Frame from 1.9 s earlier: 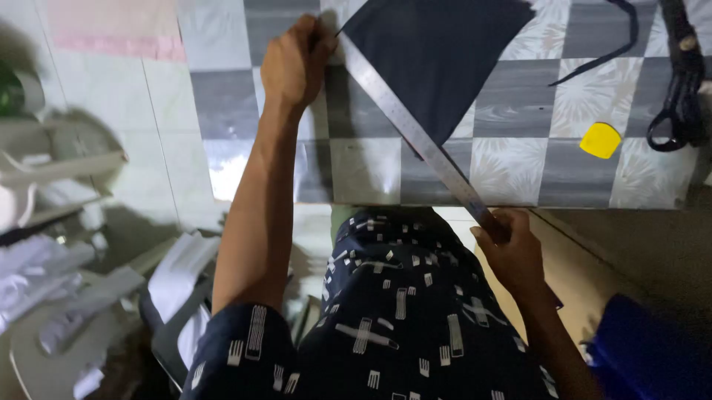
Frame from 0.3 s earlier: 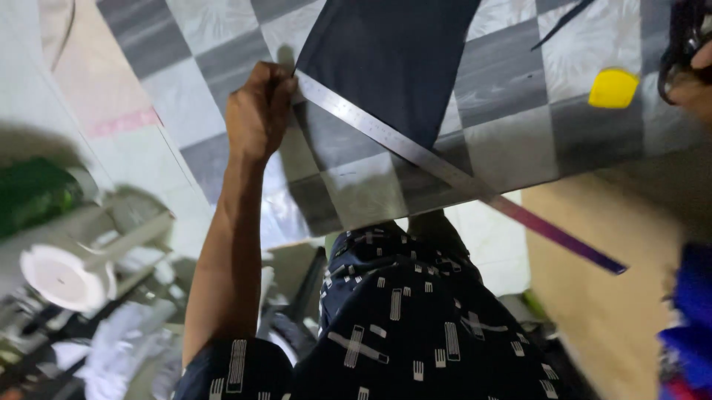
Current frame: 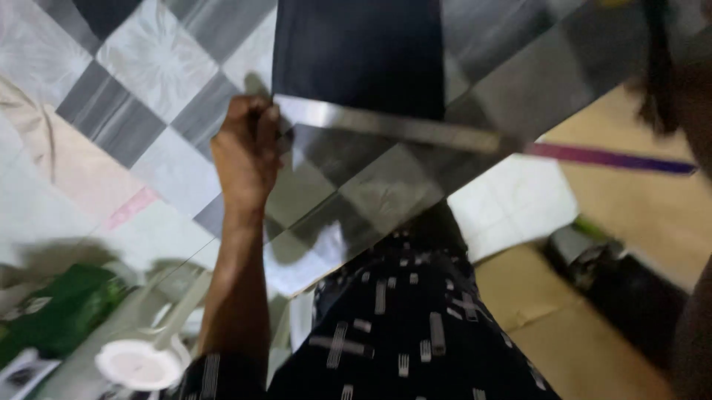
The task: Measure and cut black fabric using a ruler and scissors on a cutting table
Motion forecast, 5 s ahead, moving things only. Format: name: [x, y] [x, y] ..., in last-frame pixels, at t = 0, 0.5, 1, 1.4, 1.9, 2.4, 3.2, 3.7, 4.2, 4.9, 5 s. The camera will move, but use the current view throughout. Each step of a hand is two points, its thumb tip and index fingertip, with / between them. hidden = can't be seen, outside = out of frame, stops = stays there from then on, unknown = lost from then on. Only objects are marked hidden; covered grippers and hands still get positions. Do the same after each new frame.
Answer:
long steel ruler: [481, 140] [481, 147] [471, 147] [466, 147] [471, 147] [469, 148] [471, 150] [473, 150] [473, 148] outside outside
large black tailor's scissors: [659, 56] [420, 261] [404, 245] [400, 245] [396, 245] [392, 247] [392, 244] [391, 247] [392, 248] stops
left hand: [272, 107]/[269, 105] [266, 115]/[264, 119] [260, 123]/[278, 112] [295, 128]/[293, 120] [299, 123]/[298, 120] [296, 120]/[295, 121] [294, 120]/[295, 122] [292, 113]/[295, 121] [256, 125]/[271, 127] [92, 127]/[102, 122] [88, 106]/[94, 100]
right hand: [600, 265]/[620, 240] [413, 343]/[424, 289] [395, 315]/[407, 270] [386, 302]/[404, 261] [378, 300]/[398, 257] [374, 301]/[395, 258] [373, 292]/[396, 253] [373, 295]/[398, 255] [375, 297]/[400, 256] [376, 297]/[406, 253] [376, 299]/[406, 253]

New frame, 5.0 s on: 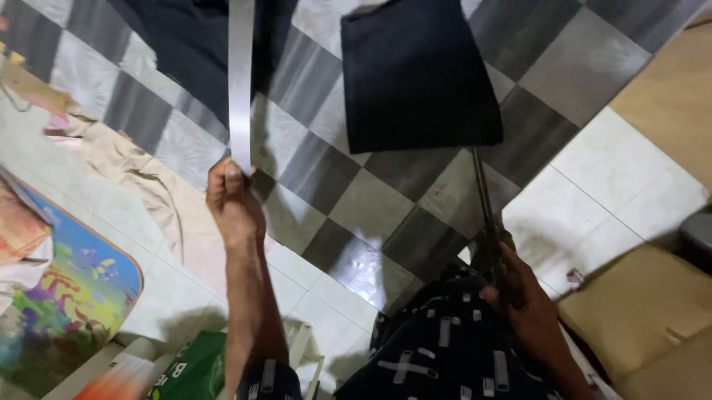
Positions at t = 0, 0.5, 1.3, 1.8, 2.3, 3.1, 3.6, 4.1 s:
long steel ruler: [241, 22] outside [280, 0] stops
large black tailor's scissors: [492, 233] [488, 234] [518, 250] [500, 221] [501, 210] [505, 213] [516, 227] [532, 200]
left hand: [231, 167]/[234, 163] [232, 126]/[241, 131] [487, 112]/[503, 74] [452, 109]/[450, 73] [453, 107]/[448, 75] [411, 115]/[391, 86] stops
right hand: [482, 289]/[501, 243] [484, 291]/[498, 248] [526, 301]/[526, 260] [498, 267]/[511, 230] [499, 260]/[511, 228] [502, 264]/[513, 217] [516, 284]/[520, 233] [535, 244]/[551, 206]

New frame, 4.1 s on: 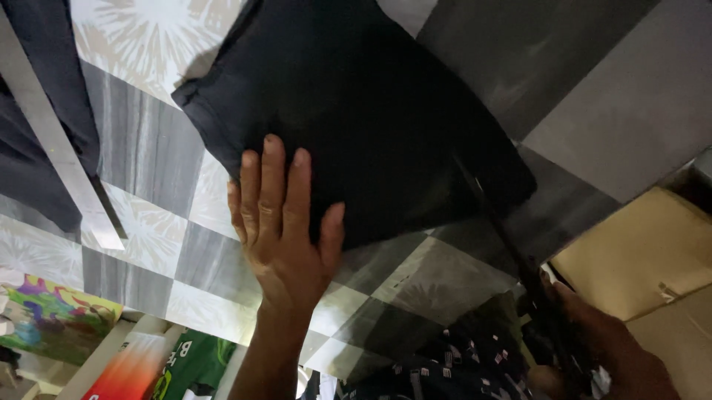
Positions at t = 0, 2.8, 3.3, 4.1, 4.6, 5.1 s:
large black tailor's scissors: [531, 276] hidden hidden [552, 213] [528, 201] [408, 146]
left hand: [336, 207]/[303, 158] [336, 209]/[313, 165] [336, 206]/[313, 162] [290, 108]/[281, 50] [281, 110]/[278, 52] [285, 120]/[270, 57]

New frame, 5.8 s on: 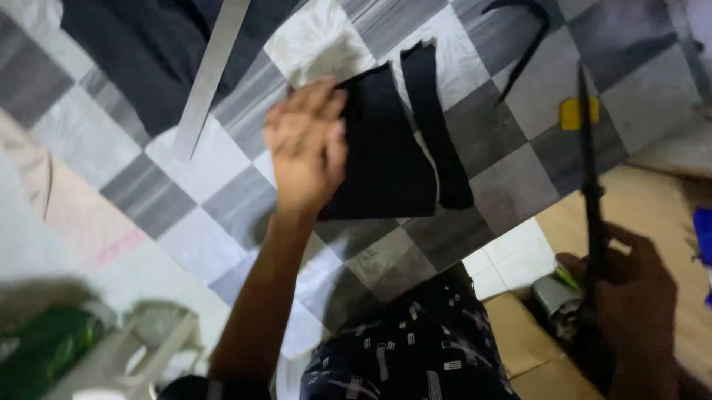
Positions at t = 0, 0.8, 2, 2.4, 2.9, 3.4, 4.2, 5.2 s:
large black tailor's scissors: [591, 191] outside outside outside outside outside [534, 214] [491, 209]
small folded black fabric piece: [370, 150] [370, 150] [370, 150] [363, 145] [376, 141] [344, 168] [360, 181] [351, 180]
wide black fabric offcut strip: [435, 128] [435, 128] [513, 147] [547, 42] [558, 50] stops
left hand: [337, 124]/[341, 97] [330, 197]/[292, 178] [541, 221]/[537, 189] [410, 232]/[401, 217] [330, 180]/[322, 147] [386, 223]/[386, 195] [449, 168]/[439, 146] [435, 151]/[432, 145]
right hand: [562, 254]/[600, 227] [588, 54]/[611, 48] [572, 102]/[566, 95] [557, 33]/outside [575, 42]/[581, 8] [599, 31]/[606, 16] [562, 283]/[550, 225] [510, 274]/[505, 227]

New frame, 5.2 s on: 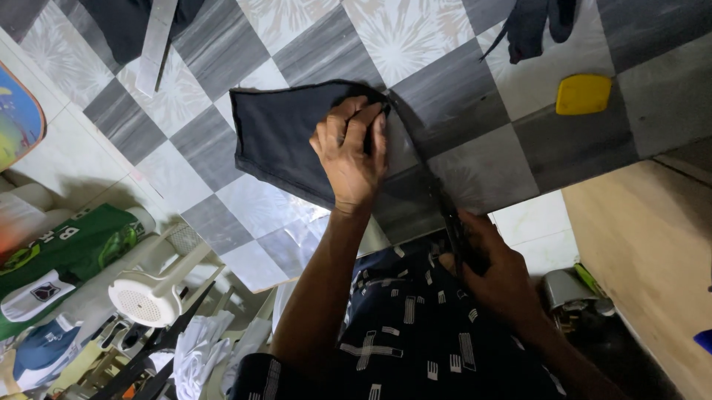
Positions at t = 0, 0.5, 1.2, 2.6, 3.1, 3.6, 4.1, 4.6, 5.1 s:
large black tailor's scissors: [438, 191] [439, 201] [438, 194] [438, 197] [435, 198] [442, 197] [436, 192] [495, 157] outside
small folded black fabric piece: [303, 136] [303, 136] [303, 136] [303, 136] [303, 136] [303, 136] [303, 136] [311, 149] [349, 123]
left hand: [381, 118]/[379, 111] [380, 118]/[378, 113] [378, 117]/[378, 112] [377, 121]/[374, 106] [380, 119]/[375, 107] [380, 117]/[376, 107] [379, 118]/[376, 107] [352, 134]/[320, 107] [279, 35]/outside
right hand: [451, 263]/[459, 213] [439, 263]/[455, 221] [439, 261]/[459, 218] [442, 266]/[459, 222] [443, 262]/[454, 218] [453, 265]/[462, 218] [443, 255]/[457, 212] [491, 239]/[513, 196] outside

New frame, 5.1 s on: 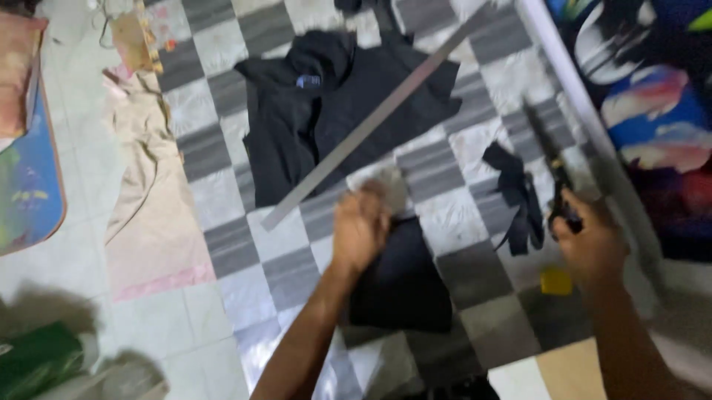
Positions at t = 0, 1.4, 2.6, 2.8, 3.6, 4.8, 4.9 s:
long steel ruler: [382, 113] outside [293, 46] hidden hidden hidden hidden
small folded black fabric piece: [398, 276] [390, 282] [390, 282] [390, 282] [402, 278] [396, 326] [390, 324]
large black shirt panel: [334, 111] [384, 171] [398, 3] [376, 56] [352, 230] stops
left hand: [382, 217]/[382, 198] outside outside [96, 185]/[105, 166] [348, 306]/[344, 288] [430, 350]/[414, 328] [416, 338]/[414, 336]
right hand: [556, 224]/[565, 195] [467, 225]/[471, 215] unknown

